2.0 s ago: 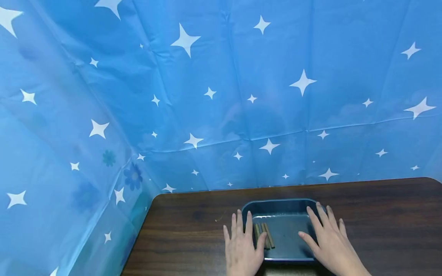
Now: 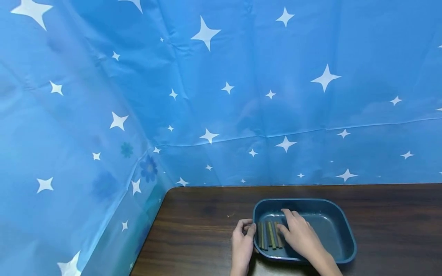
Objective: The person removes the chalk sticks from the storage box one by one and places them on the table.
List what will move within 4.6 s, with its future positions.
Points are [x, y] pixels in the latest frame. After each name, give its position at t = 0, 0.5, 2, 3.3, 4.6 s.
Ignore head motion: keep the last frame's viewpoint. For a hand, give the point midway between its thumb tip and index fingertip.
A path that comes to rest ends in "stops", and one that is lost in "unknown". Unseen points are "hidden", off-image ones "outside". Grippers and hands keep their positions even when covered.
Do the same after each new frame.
brown chalk stick: [278, 235] [278, 235] [280, 234] [291, 220] [331, 213]
right hand: [269, 212] [266, 216] [268, 224] [280, 209] [318, 201]

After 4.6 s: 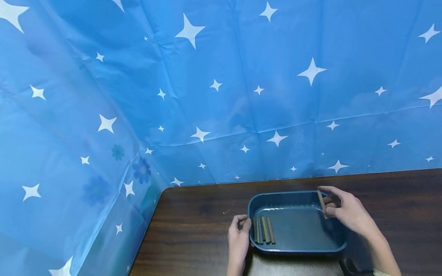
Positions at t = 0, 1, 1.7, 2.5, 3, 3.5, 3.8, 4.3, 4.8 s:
brown chalk stick: [323, 205] [344, 206] [352, 213] [355, 219] [357, 223] stops
right hand: [310, 193] [331, 193] [340, 202] unknown

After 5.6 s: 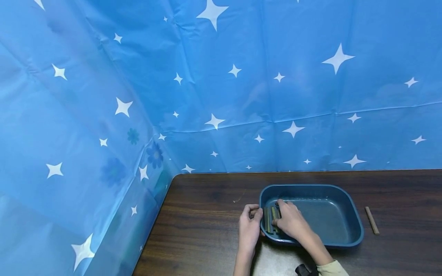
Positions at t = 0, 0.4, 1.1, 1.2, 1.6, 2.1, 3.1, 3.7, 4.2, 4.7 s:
brown chalk stick: [278, 217] [275, 217] [275, 216] [275, 216] [280, 216] [287, 213] [318, 204] [339, 198] [365, 200] [383, 204]
right hand: [266, 206] [261, 207] [262, 208] [262, 208] [268, 205] [274, 201] [302, 191] [324, 185] [347, 185] [366, 190]

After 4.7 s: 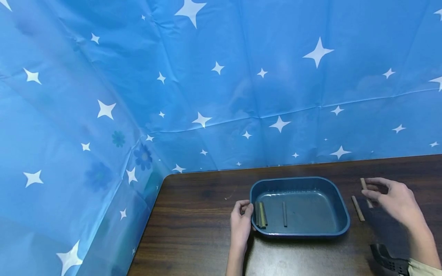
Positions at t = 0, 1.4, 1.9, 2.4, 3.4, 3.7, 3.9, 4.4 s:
brown chalk stick: [367, 193] hidden [362, 208] stops

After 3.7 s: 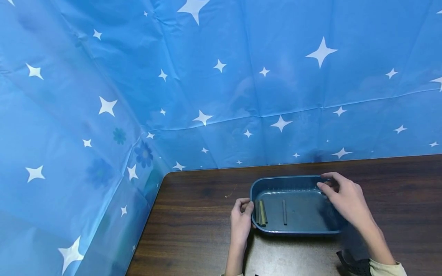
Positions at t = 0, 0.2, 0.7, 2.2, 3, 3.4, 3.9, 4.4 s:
blue chalk stick: [285, 212] [285, 212] [285, 212] hidden [276, 203] [293, 202] [311, 199] [336, 195]
right hand: [308, 176] [296, 181] [279, 194] [259, 203] [267, 195] [280, 190] [298, 187] [322, 182]

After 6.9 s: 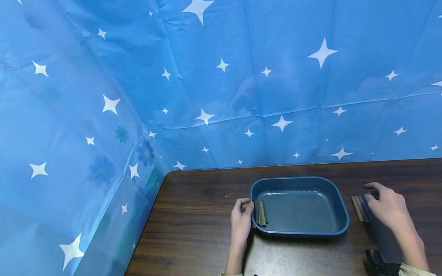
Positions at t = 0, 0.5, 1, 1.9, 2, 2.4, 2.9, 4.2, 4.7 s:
gray chalk stick: hidden hidden hidden [265, 213] [265, 213] [265, 213] hidden [269, 204] [283, 200]
yellow-green chalk stick: [262, 213] [262, 213] [262, 213] [262, 213] [262, 213] [262, 213] [261, 214] [271, 215] [276, 212]
right hand: [352, 185] [337, 177] [307, 174] [265, 194] [263, 196] [256, 200] [252, 201] [260, 194] [271, 189]

